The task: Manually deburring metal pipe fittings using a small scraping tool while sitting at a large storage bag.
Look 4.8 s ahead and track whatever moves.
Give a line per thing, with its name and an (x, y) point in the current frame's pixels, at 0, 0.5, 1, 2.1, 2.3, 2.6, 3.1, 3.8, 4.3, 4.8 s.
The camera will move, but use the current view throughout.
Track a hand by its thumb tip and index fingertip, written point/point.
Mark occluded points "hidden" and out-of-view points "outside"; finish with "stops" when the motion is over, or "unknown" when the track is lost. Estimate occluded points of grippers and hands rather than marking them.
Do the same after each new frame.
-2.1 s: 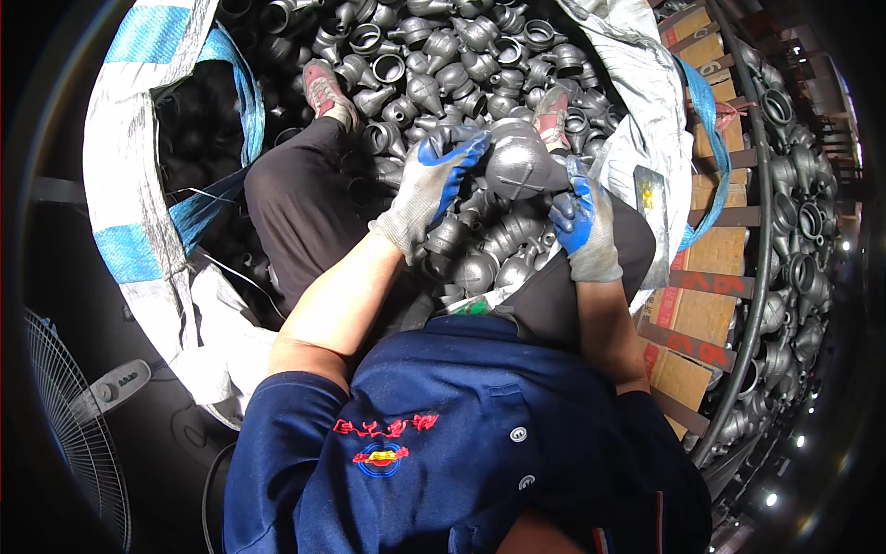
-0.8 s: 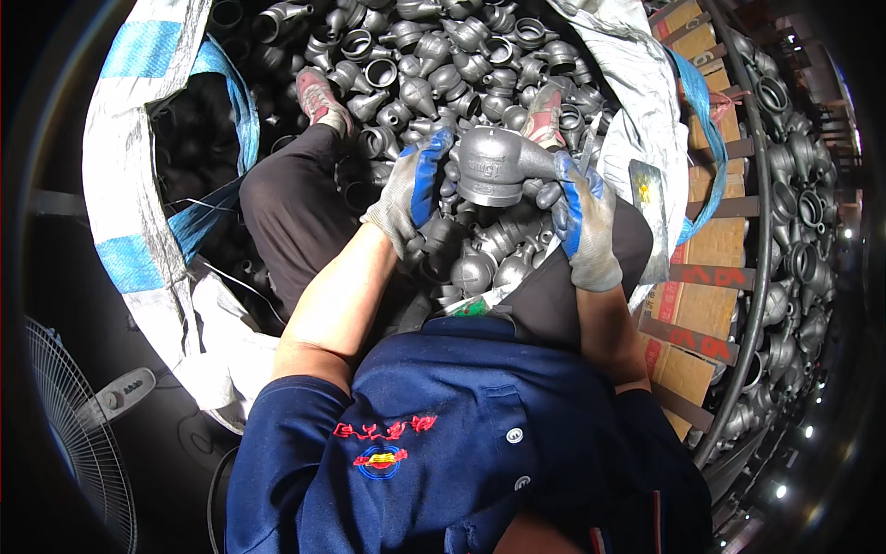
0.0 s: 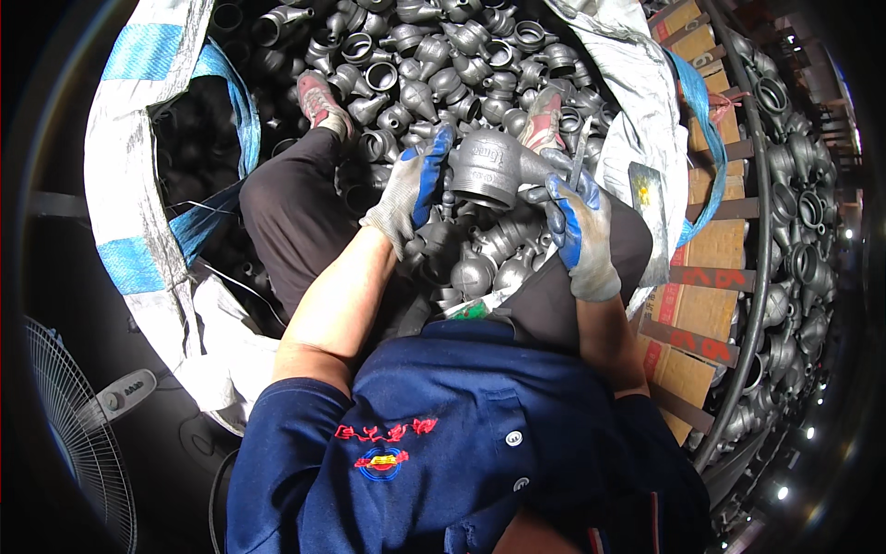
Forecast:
gray metal pipe fitting: (490, 166) (482, 166) (493, 165) (495, 177) (496, 181) (497, 180) (494, 178) (505, 183) (489, 182) (505, 186)
thin metal scraping tool: (579, 158) (567, 164) (575, 165) (572, 139) (546, 148) (558, 145) (540, 150) (593, 150) (591, 164) (591, 174)
left hand: (458, 150)/(460, 151) (445, 129)/(475, 132) (449, 145)/(468, 132) (465, 155)/(495, 147) (476, 169)/(498, 154) (473, 161)/(498, 152) (469, 156)/(498, 151) (488, 197)/(496, 151) (459, 159)/(476, 146) (464, 157)/(474, 146)
right hand: (555, 181)/(548, 163) (549, 183)/(540, 193) (556, 185)/(550, 173) (559, 169)/(544, 159) (524, 184)/(529, 170) (537, 171)/(538, 163) (522, 173)/(528, 150) (574, 155)/(554, 147) (551, 176)/(547, 159) (565, 190)/(553, 173)

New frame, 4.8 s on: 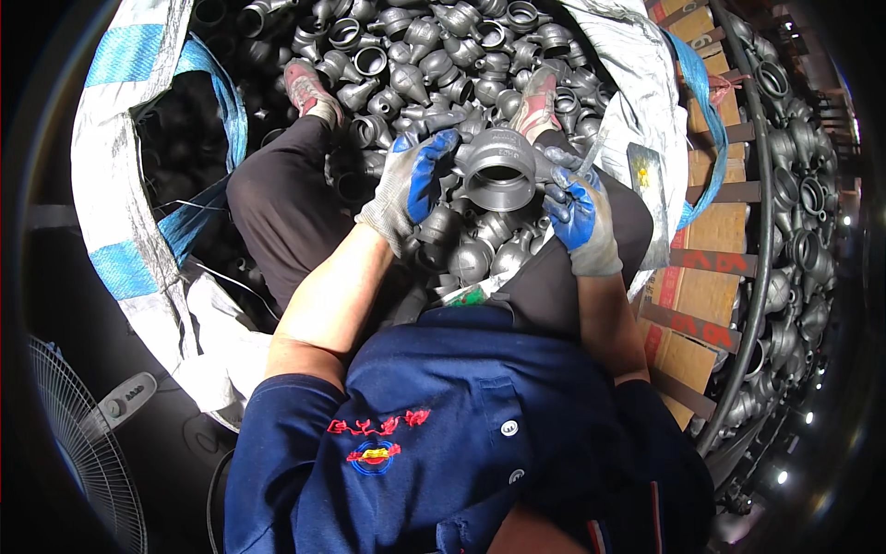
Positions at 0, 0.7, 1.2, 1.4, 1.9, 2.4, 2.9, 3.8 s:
gray metal pipe fitting: (501, 169) (494, 170) (494, 162) (496, 161) (492, 162) (501, 166) (498, 175) (472, 158)
thin metal scraping tool: (590, 157) (596, 150) (584, 151) (587, 156) (589, 158) (612, 139) (584, 152) (541, 165)
left hand: (458, 140)/(467, 129) (450, 150)/(460, 124) (442, 145)/(451, 106) (439, 148)/(452, 100) (442, 120)/(462, 103) (466, 131)/(490, 131) (455, 129)/(472, 115) (437, 130)/(464, 124)
right hand: (563, 172)/(550, 155) (553, 177)/(547, 154) (558, 169)/(545, 157) (566, 173)/(552, 157) (553, 181)/(539, 159) (585, 149)/(557, 136) (562, 161)/(549, 152) (518, 169)/(510, 160)

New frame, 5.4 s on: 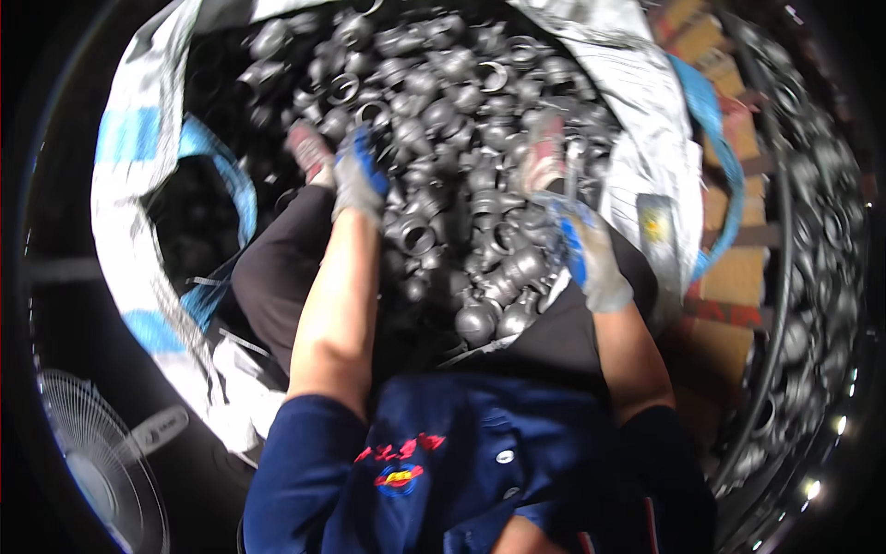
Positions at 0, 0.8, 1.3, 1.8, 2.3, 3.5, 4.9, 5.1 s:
gray metal pipe fitting: (414, 235) (415, 238) (474, 237) (469, 303) (417, 250) (400, 229) (416, 233) (427, 230)
thin metal scraping tool: (572, 175) (570, 178) (533, 193) (544, 201) (560, 183) (525, 208) (533, 225) (551, 214)
left hand: (401, 141)/(404, 130) (403, 229)/(401, 230) (442, 210)/(458, 194) (451, 232)/(478, 224) (429, 186)/(459, 181) (384, 161)/(425, 148) (411, 173)/(454, 156) (420, 177)/(446, 157)
right hand: (571, 211)/(554, 204) (555, 209)/(542, 210) (524, 224)/(522, 206) (526, 225)/(519, 218) (536, 216)/(528, 215) (503, 245)/(490, 228) (496, 259)/(507, 219) (516, 249)/(520, 218)

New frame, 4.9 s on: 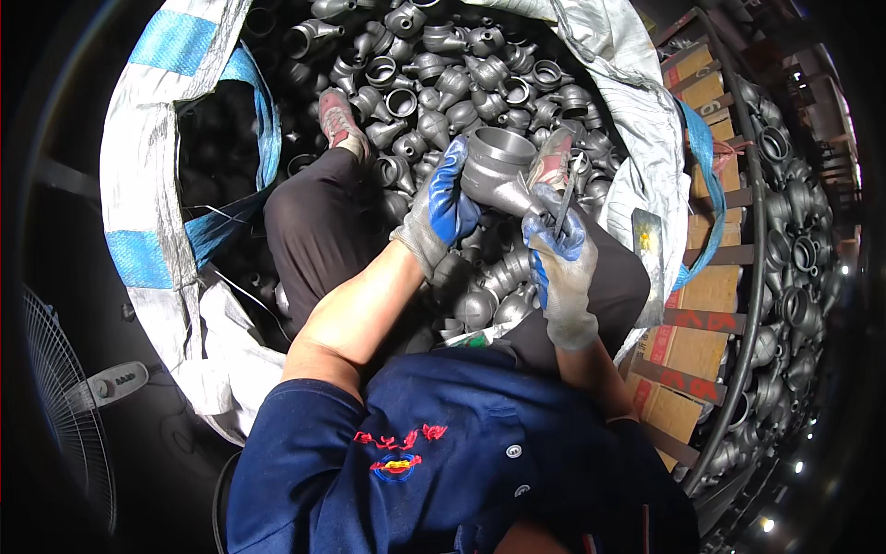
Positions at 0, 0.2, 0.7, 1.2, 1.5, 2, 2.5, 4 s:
gray metal pipe fitting: (497, 172) (503, 173) (511, 171) (526, 180) (529, 185) (525, 195) (523, 197) (487, 224)
thin metal scraping tool: (566, 201) (579, 196) (578, 194) (577, 196) (570, 200) (561, 208) (562, 208) (539, 198)
left hand: (457, 140)/(496, 135) (470, 143)/(491, 133) (470, 142)/(476, 131) (489, 156)/(502, 135) (502, 161)/(515, 137) (503, 165)/(518, 139) (497, 178)/(517, 138) (491, 193)/(500, 174)
right hand: (532, 226)/(542, 194) (546, 222)/(549, 197) (563, 222)/(554, 203) (565, 224)/(564, 226) (565, 226)/(559, 232) (559, 227)/(542, 222) (557, 222)/(537, 223) (581, 232)/(566, 197)

